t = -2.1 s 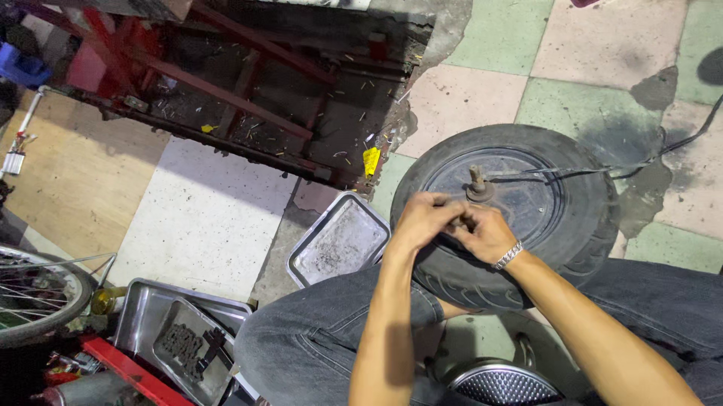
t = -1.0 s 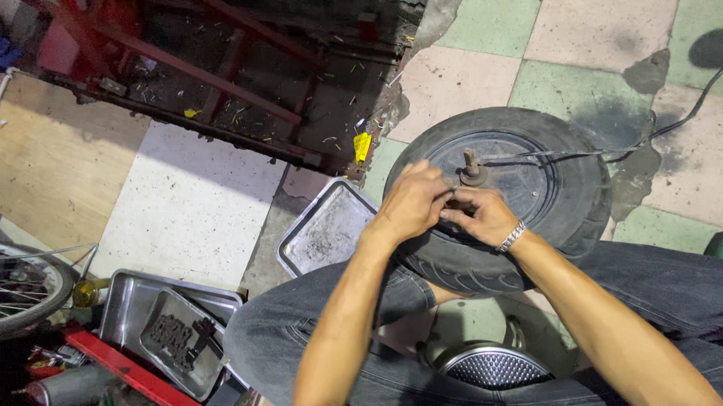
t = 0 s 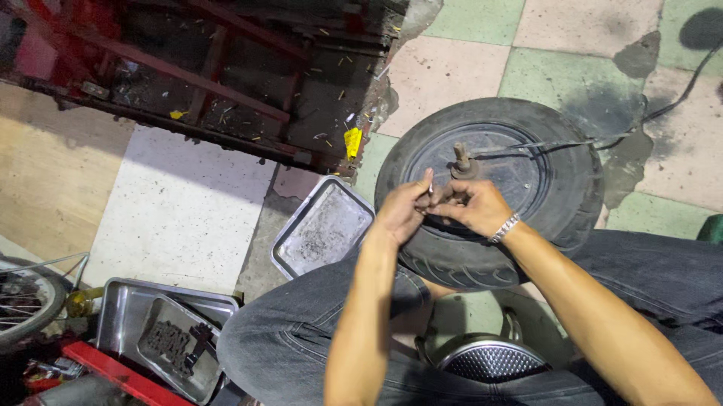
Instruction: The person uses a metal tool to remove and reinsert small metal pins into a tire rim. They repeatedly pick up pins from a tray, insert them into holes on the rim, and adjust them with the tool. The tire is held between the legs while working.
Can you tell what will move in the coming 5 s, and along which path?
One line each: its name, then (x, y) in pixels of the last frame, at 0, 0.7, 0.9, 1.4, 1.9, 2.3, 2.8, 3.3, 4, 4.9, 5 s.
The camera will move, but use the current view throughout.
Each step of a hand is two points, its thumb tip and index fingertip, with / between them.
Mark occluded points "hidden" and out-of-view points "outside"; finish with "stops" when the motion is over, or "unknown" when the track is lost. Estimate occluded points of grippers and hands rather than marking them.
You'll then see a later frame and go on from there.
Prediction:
L-shaped hex key: (432, 193) (441, 189) (427, 187) (436, 200) (429, 194) (433, 212) (430, 197) (471, 208) (464, 199) (466, 214) (471, 216)
left hand: (426, 173)/(434, 197) (430, 200)/(434, 187) (433, 191)/(426, 186) (451, 214)/(450, 198) (445, 215)/(440, 212) (440, 215)/(435, 214) (424, 190)/(412, 195) (439, 219)/(433, 218) (444, 226)/(440, 225) stops
right hand: (435, 208)/(438, 203) (447, 199)/(437, 167) (441, 197)/(422, 180) (435, 210)/(433, 205) (423, 197)/(423, 181) (428, 201)/(458, 192) (463, 228)/(464, 217) (509, 204)/(524, 212) (487, 176)/(493, 164) (502, 204)/(495, 191) (515, 213)/(504, 202)

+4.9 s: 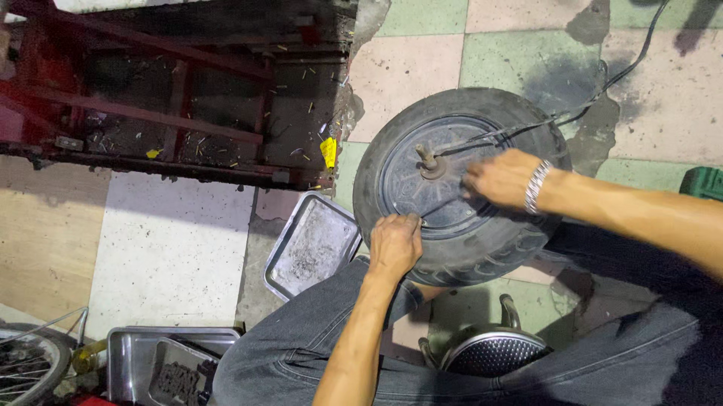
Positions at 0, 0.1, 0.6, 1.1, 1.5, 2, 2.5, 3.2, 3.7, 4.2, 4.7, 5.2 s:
L-shaped hex key: (442, 205) (447, 207) (444, 218) (444, 223) (443, 228) (430, 208) (451, 202) (444, 194) (392, 173) (376, 174) stops
left hand: (420, 223)/(416, 223) (421, 226)/(417, 226) (413, 227)/(406, 223) (362, 196)/(358, 215) (364, 195)/(360, 215) (367, 203)/(367, 193) (395, 194)/(390, 192) (395, 196)/(392, 192) (394, 201)/(391, 193) (392, 194)/(386, 186) (387, 185)/(384, 181) (373, 167)/(365, 162)
right hand: (475, 190)/(467, 177) (489, 197)/(477, 187) (494, 219)/(486, 206) (487, 251)/(473, 221) (485, 268)/(471, 236) (434, 216)/(430, 208) (445, 205)/(457, 203) (435, 194)/(443, 187) (399, 160)/(391, 148) (377, 166)/(368, 154) (381, 175)/(381, 167) (381, 170)/(387, 167)

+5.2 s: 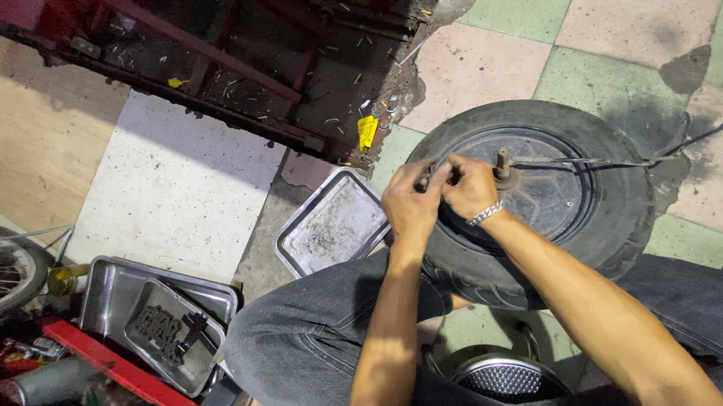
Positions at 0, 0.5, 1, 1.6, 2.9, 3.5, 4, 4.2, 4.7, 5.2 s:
L-shaped hex key: (430, 175) (443, 167) (437, 170) (437, 167) (441, 170) (422, 172) (432, 167) (430, 166) (429, 180) (422, 179)
left hand: (440, 171)/(430, 162) (448, 149)/(438, 155) (427, 166)/(419, 154) (442, 155)/(430, 157) (434, 146)/(418, 163) (408, 167)/(423, 170) (435, 164)/(428, 157) (427, 169)/(428, 159) (451, 174)/(429, 169) (419, 157)/(426, 173)
right hand: (438, 173)/(445, 171) (435, 182)/(439, 173) (426, 172)/(431, 170) (430, 179)/(429, 174) (429, 188)/(430, 176) (425, 189)/(428, 183) (428, 191)/(435, 189) (429, 193)/(436, 188) (442, 192)/(437, 184) (428, 198)/(431, 186)

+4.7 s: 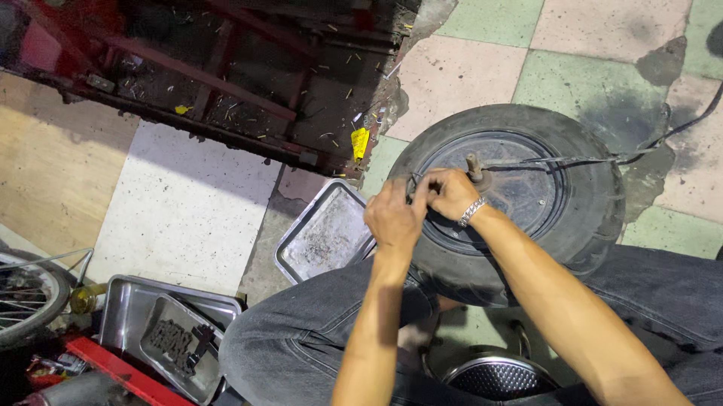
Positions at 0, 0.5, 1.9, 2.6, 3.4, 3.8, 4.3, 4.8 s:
L-shaped hex key: (411, 186) (407, 186) (412, 177) (414, 178) (416, 180) (410, 224) (422, 217) (412, 204)
left hand: (428, 179)/(407, 176) (402, 164)/(411, 179) (415, 178)/(408, 171) (426, 174)/(412, 173) (420, 185)/(403, 178) (411, 234)/(402, 244) (421, 237)/(414, 252) (418, 216)/(409, 228)
right hand: (428, 196)/(423, 190) (414, 203)/(417, 192) (411, 203)/(417, 191) (414, 194)/(418, 186) (419, 184)/(422, 180) (429, 178)/(436, 176) (432, 194)/(422, 188) (484, 305)/(458, 250)

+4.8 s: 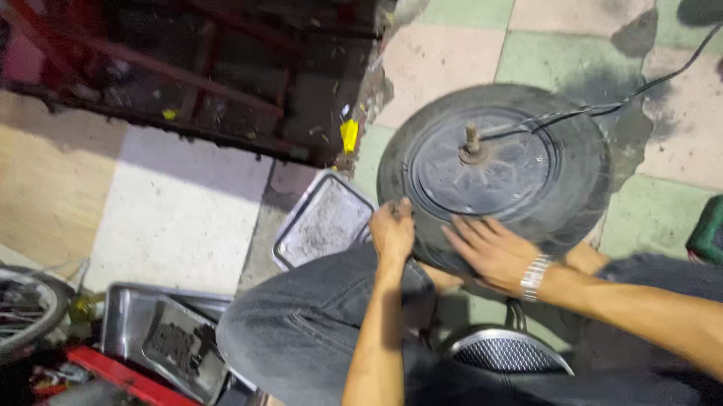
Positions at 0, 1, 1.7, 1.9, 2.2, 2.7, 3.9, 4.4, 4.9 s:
hub motor wheel with black tire: (494, 180) (510, 184) (507, 178) (508, 178) (508, 178) (508, 178) (504, 175) (502, 176) (502, 183)
L-shaped hex key: (402, 187) (480, 216) (507, 226) (516, 221) (525, 225) (526, 219) hidden (508, 203) (495, 223)
thin silver metal tube: hidden (473, 244) (533, 266) (547, 243) (554, 237) (558, 227) hidden (553, 223) (517, 257)
left hand: (408, 198)/(401, 211) (475, 240)/(463, 256) (530, 247)/(530, 266) (544, 236)/(558, 248) (547, 229)/(554, 245) (552, 224)/(557, 234) (547, 227)/(543, 218) (555, 213)/(560, 223) (525, 256)/(532, 272)
right hand: (478, 280)/(449, 227) (573, 243)/(540, 207) (488, 201)/(491, 199) (487, 198)/(486, 196) (489, 202)/(485, 200) (492, 197)/(486, 190) (473, 195)/(489, 182) (607, 172)/(644, 183) (597, 190)/(613, 193)

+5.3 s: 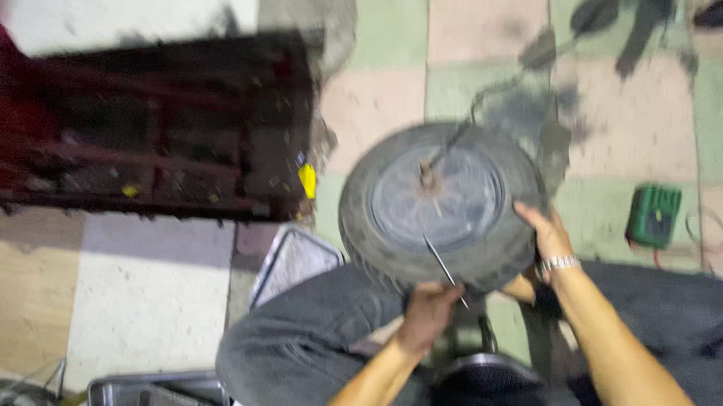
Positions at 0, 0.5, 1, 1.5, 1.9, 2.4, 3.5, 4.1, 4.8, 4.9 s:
L-shaped hex key: (436, 255) (429, 234) (445, 211) (444, 213) (444, 214) (444, 215) (388, 193) (388, 195) (383, 185) (383, 188)
thin silver metal tube: (455, 289) (459, 271) (453, 246) (457, 249) (455, 252) (455, 252) hidden hidden hidden hidden
left hand: (460, 285)/(460, 302) (365, 242)/(364, 238) (376, 218)/(377, 211) (379, 209)/(383, 209) (384, 215)/(382, 213) (381, 222)/(390, 213) (377, 225)/(377, 207) (382, 223)/(382, 208) (389, 207)/(384, 200) (391, 210)/(384, 203)
right hand: (521, 206)/(529, 197) (427, 237)/(437, 234) (451, 210)/(446, 222) (454, 215)/(447, 226) (452, 218)/(446, 230) (453, 219)/(446, 229) (388, 188)/(386, 189) (387, 186)/(388, 188) (382, 191)/(381, 184) (379, 192)/(381, 184)

